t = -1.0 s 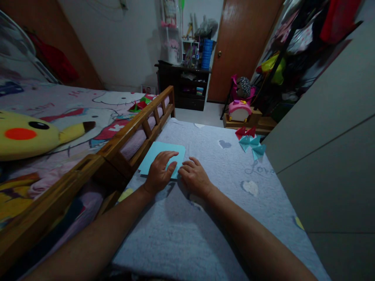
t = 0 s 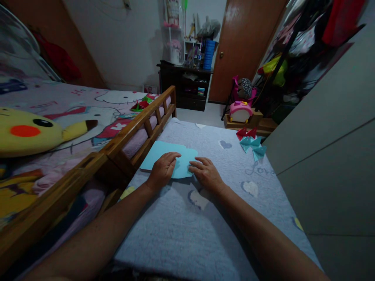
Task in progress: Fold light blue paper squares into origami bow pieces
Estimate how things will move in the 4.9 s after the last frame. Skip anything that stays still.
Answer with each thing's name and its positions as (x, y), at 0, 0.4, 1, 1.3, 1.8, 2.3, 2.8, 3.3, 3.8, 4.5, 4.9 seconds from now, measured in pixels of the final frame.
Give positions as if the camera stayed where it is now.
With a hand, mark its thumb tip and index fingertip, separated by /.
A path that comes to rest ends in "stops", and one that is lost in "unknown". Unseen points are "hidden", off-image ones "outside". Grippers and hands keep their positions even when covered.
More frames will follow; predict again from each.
light blue paper square: (176, 162) (174, 160) (170, 158) (170, 158) (173, 159) (175, 159) (194, 166) (211, 176) (210, 177) (212, 181) (211, 183)
left hand: (176, 160)/(182, 157) (172, 159)/(178, 156) (165, 156)/(170, 151) (167, 156)/(170, 152) (166, 154)/(167, 151) (168, 154)/(169, 152) (174, 158)/(170, 152) (186, 182)/(186, 172) (182, 176)/(184, 167) (198, 186)/(197, 190) (194, 188)/(192, 193)
right hand: (192, 172)/(187, 170) (187, 170)/(183, 169) (179, 171)/(176, 171) (182, 170)/(177, 171) (183, 166)/(181, 169) (183, 169)/(181, 170) (211, 176)/(206, 179) (228, 189)/(220, 188) (228, 191)/(220, 189) (225, 195)/(220, 183) (229, 194)/(226, 197)

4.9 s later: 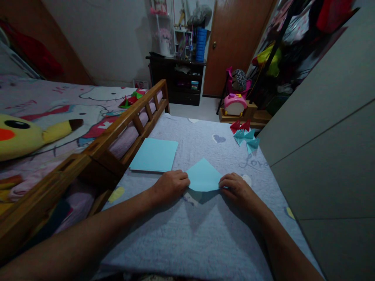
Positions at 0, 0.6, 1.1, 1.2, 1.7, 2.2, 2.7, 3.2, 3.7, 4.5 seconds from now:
left hand: (186, 184)/(185, 190) (185, 182)/(190, 172) (185, 182)/(191, 173) (185, 182)/(191, 176) (188, 187)/(196, 180) (193, 193)/(201, 185) stops
right hand: (222, 188)/(220, 191) (220, 183)/(220, 189) (219, 180)/(219, 186) (219, 180)/(219, 186) (219, 181)/(219, 184) (219, 180)/(219, 184) (220, 182)/(218, 180) (221, 182)/(218, 180) stops

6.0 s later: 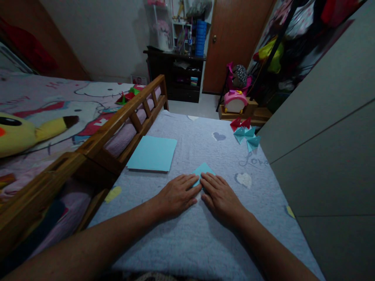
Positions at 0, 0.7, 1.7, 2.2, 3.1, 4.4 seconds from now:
left hand: (197, 200)/(201, 188) (196, 199)/(201, 189) (195, 199)/(201, 187) (191, 195)/(193, 191) (189, 195)/(190, 192) (179, 194)/(181, 194)
right hand: (203, 194)/(198, 180) (203, 196)/(198, 182) (203, 196)/(198, 180) (200, 200)/(197, 183) (195, 210)/(191, 188) (231, 209)/(225, 192)

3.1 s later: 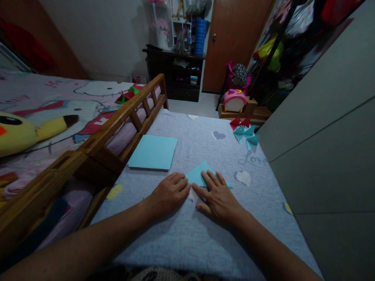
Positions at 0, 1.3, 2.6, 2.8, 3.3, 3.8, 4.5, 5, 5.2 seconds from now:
left hand: (189, 192)/(190, 190) (180, 191)/(181, 192) (191, 200)/(191, 189) (186, 198)/(183, 192) (182, 192)/(175, 193) (192, 185)/(196, 169) (189, 185)/(196, 175) (189, 188)/(193, 191) (192, 187)/(195, 189)
right hand: (195, 207)/(192, 186) (230, 206)/(225, 190) (207, 206)/(204, 188) (222, 205)/(217, 191) (239, 200)/(236, 196) (213, 186)/(212, 168) (224, 180)/(216, 179) (224, 182)/(218, 177) (230, 191)/(216, 174)

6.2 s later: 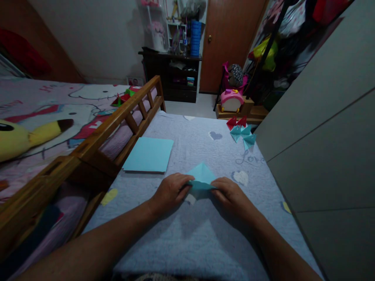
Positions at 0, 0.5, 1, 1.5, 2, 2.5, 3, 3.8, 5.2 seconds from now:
left hand: (189, 186)/(194, 181) (188, 182)/(196, 174) (191, 184)/(193, 180) (193, 184)/(194, 176) (198, 192)/(205, 182) (197, 190)/(205, 182) (196, 191)/(205, 182) (196, 189)/(205, 181) (198, 190)/(207, 180)
right hand: (214, 190)/(208, 193) (214, 182)/(214, 175) (212, 182)/(208, 180) (212, 181)/(207, 179) (212, 181)/(207, 178) (213, 181)/(208, 178) (213, 181)/(208, 178) (214, 181)/(208, 177) (205, 186)/(199, 173)

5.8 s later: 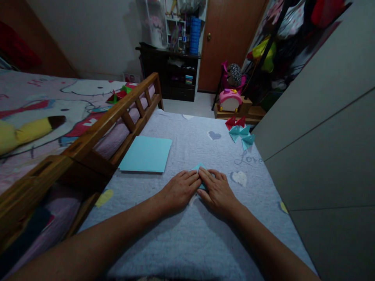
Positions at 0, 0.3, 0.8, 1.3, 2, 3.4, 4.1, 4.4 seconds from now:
left hand: (200, 192)/(207, 181) (199, 192)/(206, 179) (200, 193)/(205, 180) (199, 193)/(205, 180) (195, 194)/(198, 190) (189, 198)/(191, 193) (180, 195)/(181, 198) (180, 195)/(181, 198)
right hand: (199, 191)/(198, 172) (196, 189)/(198, 171) (197, 192)/(198, 173) (197, 191)/(197, 172) (201, 187)/(197, 176) (198, 184)/(196, 176) (192, 185)/(193, 163) (203, 185)/(201, 165)

